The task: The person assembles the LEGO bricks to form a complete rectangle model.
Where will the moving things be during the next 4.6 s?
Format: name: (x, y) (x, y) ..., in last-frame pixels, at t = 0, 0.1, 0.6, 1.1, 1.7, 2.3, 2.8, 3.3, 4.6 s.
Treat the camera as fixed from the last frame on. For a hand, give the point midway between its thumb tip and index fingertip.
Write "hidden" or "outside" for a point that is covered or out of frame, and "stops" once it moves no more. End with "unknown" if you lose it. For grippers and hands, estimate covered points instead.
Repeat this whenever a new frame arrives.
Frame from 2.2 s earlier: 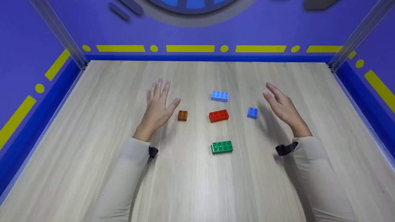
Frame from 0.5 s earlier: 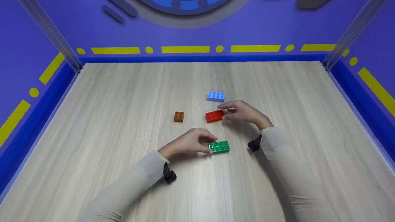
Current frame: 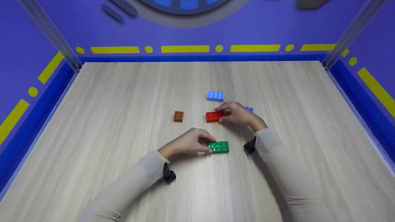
green 2x4 brick: (218, 147) (218, 147) (216, 146) (212, 144) (209, 142) (207, 138) (207, 136) (207, 133) (207, 131)
red 2x4 brick: (215, 117) (215, 117) (217, 119) (219, 121) (222, 124) (224, 126) (225, 127) stops
left hand: (216, 149) (216, 149) (213, 148) (209, 147) (206, 143) (205, 140) (204, 137) (205, 134) (204, 133)
right hand: (219, 119) (219, 119) (221, 121) (223, 124) (226, 126) (229, 129) (230, 130) stops

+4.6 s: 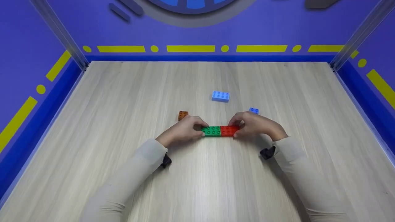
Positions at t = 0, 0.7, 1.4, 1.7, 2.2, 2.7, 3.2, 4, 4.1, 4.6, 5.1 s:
light blue 2x4 brick: (220, 97) (220, 97) (220, 97) (220, 97) (220, 97) (220, 96) (220, 98) (220, 100) (220, 100) (221, 101) (223, 105)
right hand: (235, 134) (231, 128) (231, 109) (229, 103) (226, 99) (226, 99) (225, 101) (226, 104) (226, 104) (226, 105) (227, 108)

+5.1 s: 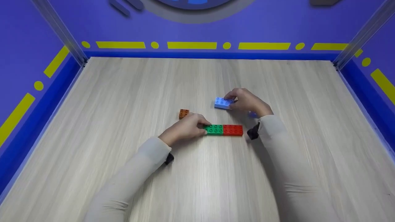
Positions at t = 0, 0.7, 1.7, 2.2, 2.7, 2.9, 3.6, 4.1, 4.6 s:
light blue 2x4 brick: (224, 104) (225, 109) (225, 116) (225, 119) (224, 122) (224, 124) (224, 127) stops
right hand: (229, 106) (231, 111) (231, 119) (231, 123) (230, 125) (230, 126) (230, 129) stops

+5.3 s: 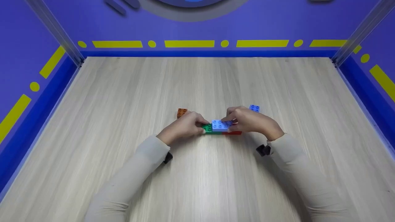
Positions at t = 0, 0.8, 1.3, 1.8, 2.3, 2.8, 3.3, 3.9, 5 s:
left hand: (209, 130) (209, 129) (209, 129) (210, 130) (209, 130) (210, 130) (207, 125) (197, 119) (188, 117)

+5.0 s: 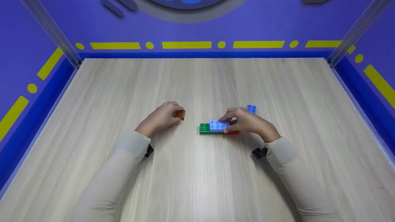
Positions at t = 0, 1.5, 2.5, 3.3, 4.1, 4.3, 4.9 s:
brown 2x2 brick: (180, 115) (189, 118) (197, 121) (201, 124) (203, 125) stops
left hand: (186, 117) (195, 122) (203, 126) (206, 128) (208, 128) stops

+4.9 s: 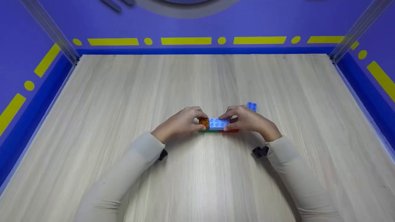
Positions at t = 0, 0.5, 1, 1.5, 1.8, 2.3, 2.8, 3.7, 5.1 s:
right hand: (224, 127) (224, 127) (224, 126) (224, 127) (224, 127) (224, 127) (225, 126) (242, 112) (254, 110)

